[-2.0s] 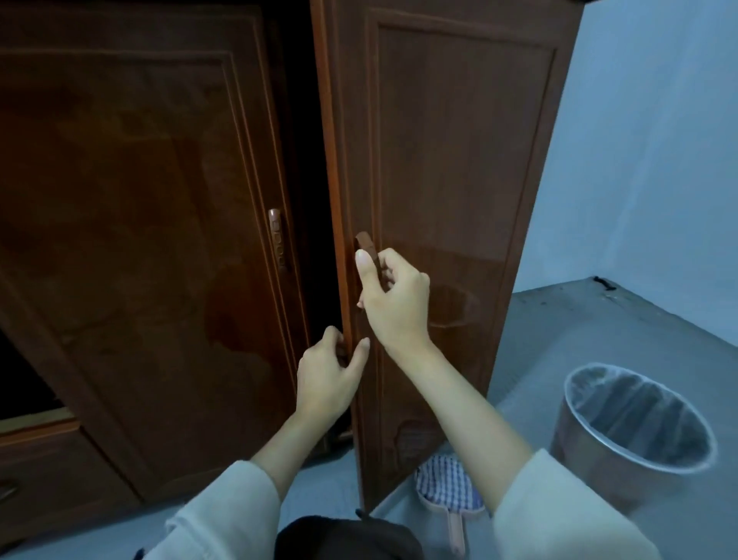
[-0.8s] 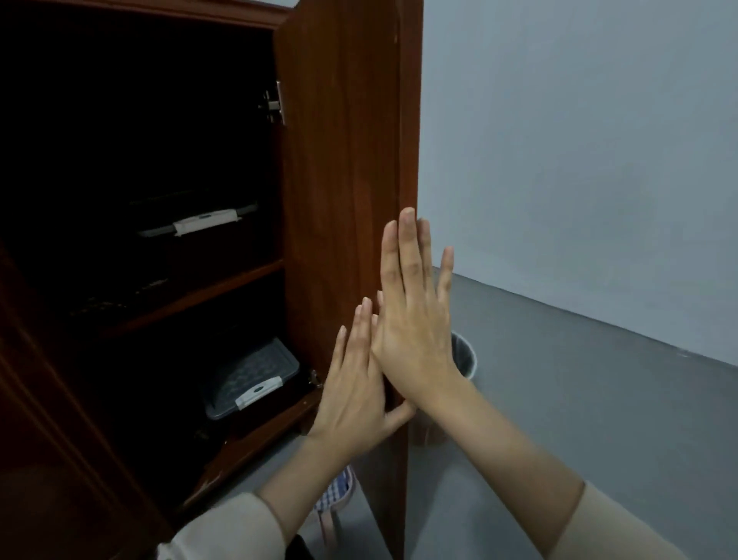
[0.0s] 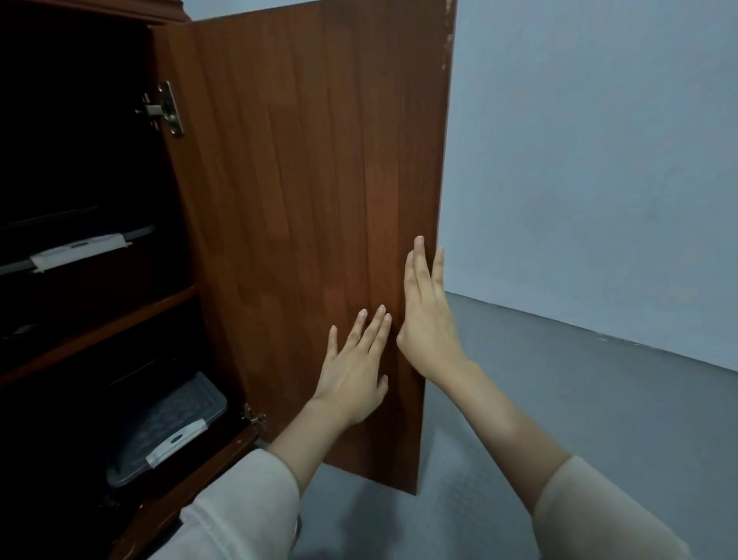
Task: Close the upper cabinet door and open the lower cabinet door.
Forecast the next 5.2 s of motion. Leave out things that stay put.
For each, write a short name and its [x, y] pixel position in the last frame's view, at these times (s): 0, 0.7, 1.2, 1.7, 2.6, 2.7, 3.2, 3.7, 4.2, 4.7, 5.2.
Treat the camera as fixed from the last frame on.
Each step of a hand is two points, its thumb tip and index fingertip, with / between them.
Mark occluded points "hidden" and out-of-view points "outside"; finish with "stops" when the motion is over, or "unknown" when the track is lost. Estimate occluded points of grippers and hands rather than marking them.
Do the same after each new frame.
right-hinged wooden cabinet door: [317, 242] [192, 458] stops
left hand: [387, 366]/[386, 306] [120, 377]/[104, 314] outside outside unknown
right hand: [412, 306]/[409, 243] [105, 387]/[101, 320] outside outside outside unknown

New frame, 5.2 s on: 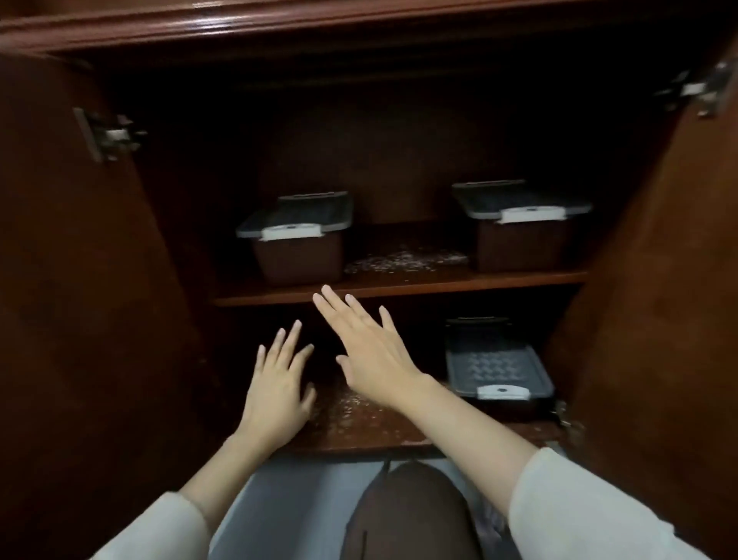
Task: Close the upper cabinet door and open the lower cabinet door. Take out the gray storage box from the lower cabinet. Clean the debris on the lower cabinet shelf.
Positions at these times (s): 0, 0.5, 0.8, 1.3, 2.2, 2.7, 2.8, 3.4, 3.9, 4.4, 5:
gray-lidded storage box: [496, 367] [496, 367] [496, 367] [493, 360] [443, 369] [326, 453] [313, 476] [299, 542] [299, 519] stops
left hand: [314, 379]/[313, 335] [444, 363]/[441, 334] [453, 375]/[446, 356] [458, 368]/[449, 364] [398, 363]/[388, 383] [271, 460]/[262, 486] [256, 485]/[245, 512] outside [280, 500]/[263, 481] [390, 430]/[375, 410] [467, 478]/[461, 478]
right hand: [340, 352]/[318, 288] [497, 343]/[493, 295] [521, 359]/[528, 325] [529, 373]/[540, 361] [491, 372]/[496, 376] [379, 458]/[382, 461] [368, 485]/[370, 487] [351, 556]/[356, 552] [343, 444]/[338, 441] [474, 381]/[471, 380] [550, 480]/[555, 478]

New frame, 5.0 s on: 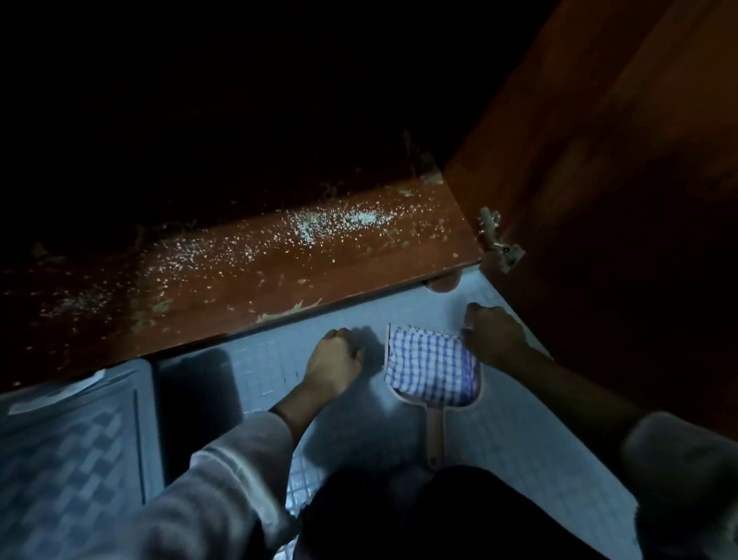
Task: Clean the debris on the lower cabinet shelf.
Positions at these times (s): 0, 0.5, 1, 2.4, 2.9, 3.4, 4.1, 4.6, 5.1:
pink dustpan: [434, 379] [422, 380] [341, 380] [111, 450] [131, 444] stops
blue and white checkered cloth: [431, 365] [420, 367] [331, 370] [45, 454] [33, 450] outside [50, 293] outside [75, 342]
white grain debris: [288, 231] [288, 231] [288, 231] [288, 231] [288, 231] [288, 231] [288, 231] [288, 231] [239, 242]
left hand: [356, 347]/[350, 344] [379, 359]/[377, 362] [280, 373]/[273, 380] [76, 478]/[65, 444] [59, 460]/[61, 432] outside outside outside outside
right hand: [464, 324]/[470, 317] [458, 372]/[470, 369] [387, 355]/[397, 356] [142, 448]/[148, 434] [136, 403]/[129, 414] outside/[0, 375] [80, 293]/[76, 294] [24, 343]/outside [103, 349]/[63, 357]

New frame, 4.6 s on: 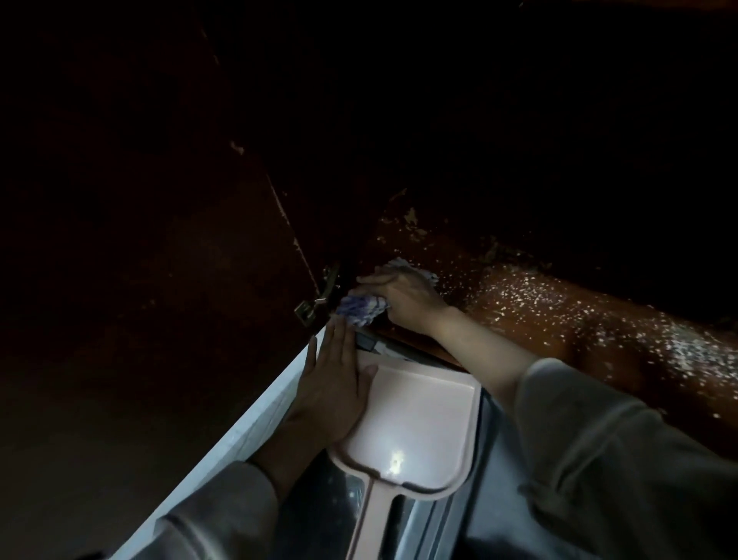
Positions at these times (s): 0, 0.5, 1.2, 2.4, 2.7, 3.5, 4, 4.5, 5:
blue and white checkered cloth: [381, 294] [426, 322] [440, 266] [504, 311] [519, 306] [512, 298] [402, 251] [419, 248] [519, 310]
white grain debris: [600, 323] [628, 330] [677, 324] [716, 350] outside [734, 352] [678, 331] [678, 331] [736, 356]
left hand: [371, 361]/[346, 312] [376, 364]/[344, 304] [390, 333]/[395, 288] [420, 313]/[402, 281] [430, 311]/[414, 278] [425, 317]/[406, 282] [410, 305]/[392, 275] [396, 306]/[377, 279] [431, 308]/[412, 275]
right hand: [392, 296]/[351, 283] [433, 337]/[399, 320] [458, 273]/[426, 267] [530, 319]/[497, 306] [553, 308]/[518, 300] [542, 306]/[512, 291] [409, 281]/[397, 259] [408, 254]/[395, 234] [533, 310]/[504, 282]

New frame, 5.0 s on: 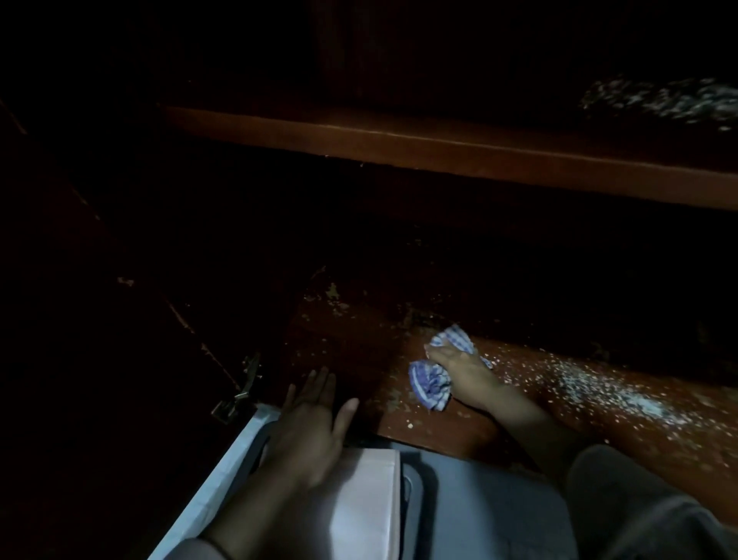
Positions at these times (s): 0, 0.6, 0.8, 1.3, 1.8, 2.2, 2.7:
blue and white checkered cloth: [439, 369] [396, 393] [407, 406] [482, 376] [436, 335] [518, 385] [580, 378]
white grain debris: [600, 390] [587, 390] [587, 390] [617, 393] [595, 388] [619, 394] [603, 406]
left hand: [351, 389]/[332, 356] [378, 402]/[361, 373] [374, 405]/[359, 372] [406, 405]/[396, 374] [408, 400]/[397, 370] [434, 403]/[423, 369] [503, 427]/[483, 381]
right hand: [450, 368]/[422, 344] [412, 390]/[382, 381] [419, 408]/[387, 405] [512, 383]/[475, 370] [438, 338]/[419, 324] [532, 389]/[502, 369] [610, 388]/[583, 359]

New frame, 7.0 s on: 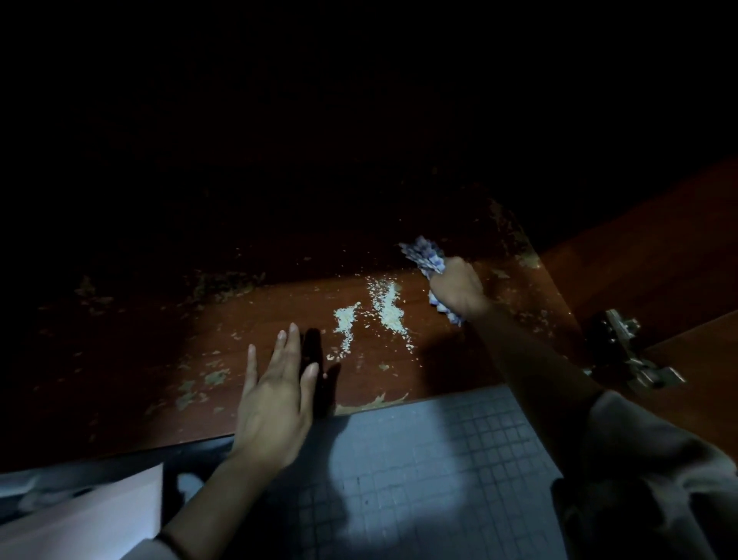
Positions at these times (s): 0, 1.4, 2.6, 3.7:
blue and white checkered cloth: [432, 271] [325, 259] [275, 358] [342, 327]
white grain debris: [375, 312] [355, 323] [373, 318] [394, 297]
left hand: [310, 360]/[281, 317] [267, 379]/[234, 310] [244, 409]/[205, 350] [299, 388]/[286, 338]
right hand: [440, 274]/[444, 269] [334, 270]/[336, 275] [273, 363]/[248, 374] [372, 340]/[326, 321]

